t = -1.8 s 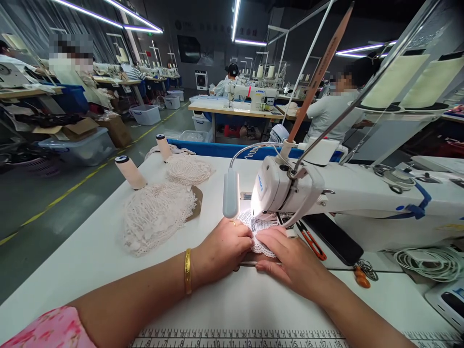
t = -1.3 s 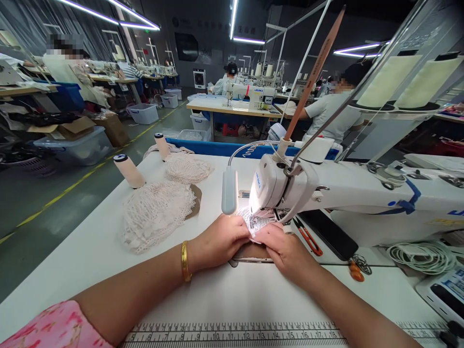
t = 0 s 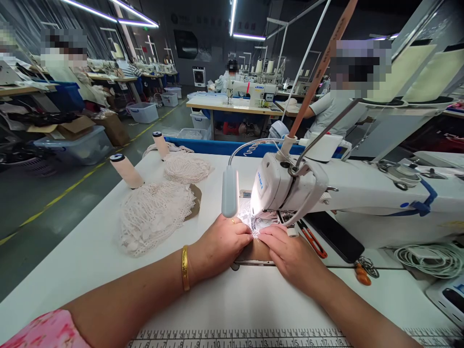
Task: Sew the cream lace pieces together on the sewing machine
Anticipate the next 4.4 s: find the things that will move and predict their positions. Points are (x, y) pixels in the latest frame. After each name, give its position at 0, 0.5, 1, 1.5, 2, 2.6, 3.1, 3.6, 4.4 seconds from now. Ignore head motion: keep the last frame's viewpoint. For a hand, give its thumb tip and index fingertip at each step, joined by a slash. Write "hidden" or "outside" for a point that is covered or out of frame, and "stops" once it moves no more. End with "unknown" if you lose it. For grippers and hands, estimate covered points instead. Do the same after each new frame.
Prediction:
cream lace piece: (255, 222) (253, 217) (255, 227) (253, 239) (261, 249) (259, 251) (255, 244) (260, 238) (258, 230)
left hand: (247, 238)/(253, 243) (248, 232)/(251, 238) (249, 234)/(238, 245) (245, 232)/(245, 231) (246, 242)/(237, 250) (252, 249)/(255, 248) (248, 239)/(251, 241) (250, 252)/(251, 258) (242, 249)/(250, 257)
right hand: (276, 244)/(258, 241) (275, 241)/(258, 228) (270, 247)/(249, 241) (275, 245)/(256, 242) (284, 238)/(277, 247) (273, 258)/(256, 260) (272, 253)/(255, 253) (275, 253)/(260, 257) (270, 252)/(255, 252)

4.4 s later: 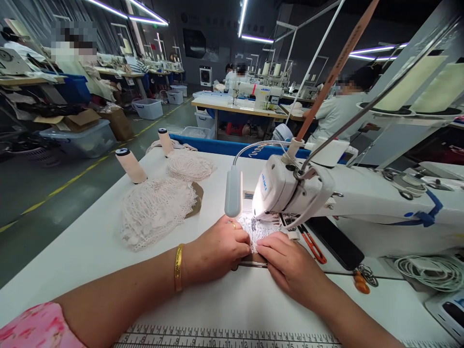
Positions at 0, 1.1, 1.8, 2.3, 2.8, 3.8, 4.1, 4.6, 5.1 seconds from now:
cream lace piece: (259, 231) (253, 218) (241, 227) (233, 250) (234, 281) (251, 284) (250, 284) (252, 285) (299, 339)
left hand: (241, 250)/(250, 258) (245, 230)/(248, 233) (236, 251)/(225, 252) (221, 220)/(222, 219) (239, 235)/(233, 245) (250, 241)/(263, 239) (250, 240)/(262, 241) (249, 240)/(257, 246) (276, 289)/(267, 298)
right hand: (270, 254)/(254, 253) (270, 240)/(256, 226) (260, 254)/(242, 242) (249, 284)/(231, 287) (257, 284)/(247, 271) (264, 250)/(257, 254) (264, 250)/(257, 256) (267, 251)/(260, 245) (285, 286)/(293, 297)

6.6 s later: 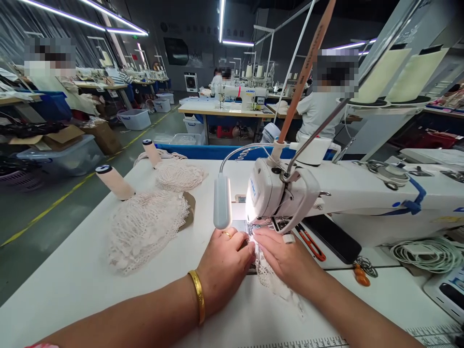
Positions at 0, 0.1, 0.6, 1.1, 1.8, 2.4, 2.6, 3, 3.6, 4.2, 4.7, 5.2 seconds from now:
cream lace piece: (273, 271) (273, 270) (270, 263) (262, 245) (262, 240) (261, 236) (261, 234) (259, 233) (256, 231) (247, 236) stops
left hand: (251, 249)/(252, 251) (251, 249)/(252, 251) (250, 248)/(251, 251) (244, 250)/(254, 248) (250, 242)/(250, 250) (245, 246)/(250, 251) (245, 248)/(252, 253) (245, 247)/(251, 251) (240, 226)/(246, 224) (242, 250)/(234, 261) (251, 249)/(250, 255) (248, 250)/(250, 256)
right hand: (268, 243)/(254, 238) (268, 242)/(254, 237) (267, 239)/(254, 237) (261, 257)/(257, 252) (266, 241)/(260, 249) (264, 252)/(254, 245) (265, 252)/(253, 250) (265, 250)/(253, 251) (265, 244)/(253, 236) (268, 248)/(253, 243) (271, 249)/(256, 247) (271, 247)/(257, 246)

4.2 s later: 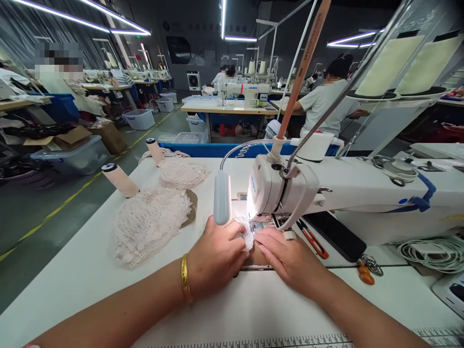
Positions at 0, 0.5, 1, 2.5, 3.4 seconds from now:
cream lace piece: (248, 233) (248, 234) (248, 233) (250, 225) (247, 222)
left hand: (243, 246)/(235, 258) (252, 246)/(251, 252) (249, 247)/(251, 253) (247, 230)/(247, 239) (247, 241)/(248, 246)
right hand: (269, 245)/(254, 240) (273, 247)/(257, 244) (272, 244)/(259, 243) (261, 238)/(255, 239) (268, 242)/(256, 240)

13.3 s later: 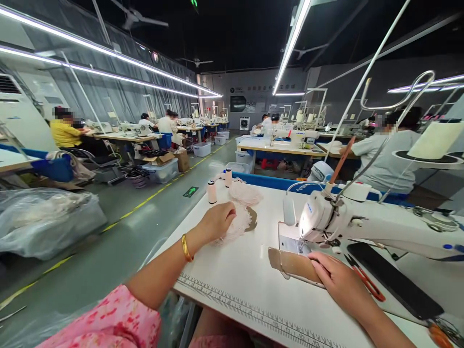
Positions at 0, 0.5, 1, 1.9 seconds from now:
cream lace piece: hidden (230, 219) (233, 219) (266, 262)
left hand: (234, 214)/(233, 218) (235, 229)/(232, 236) (239, 234)/(233, 236) (261, 227)/(277, 236)
right hand: (314, 261)/(307, 261) (314, 263)/(306, 261) (314, 264)/(306, 264) (288, 269)/(280, 263)

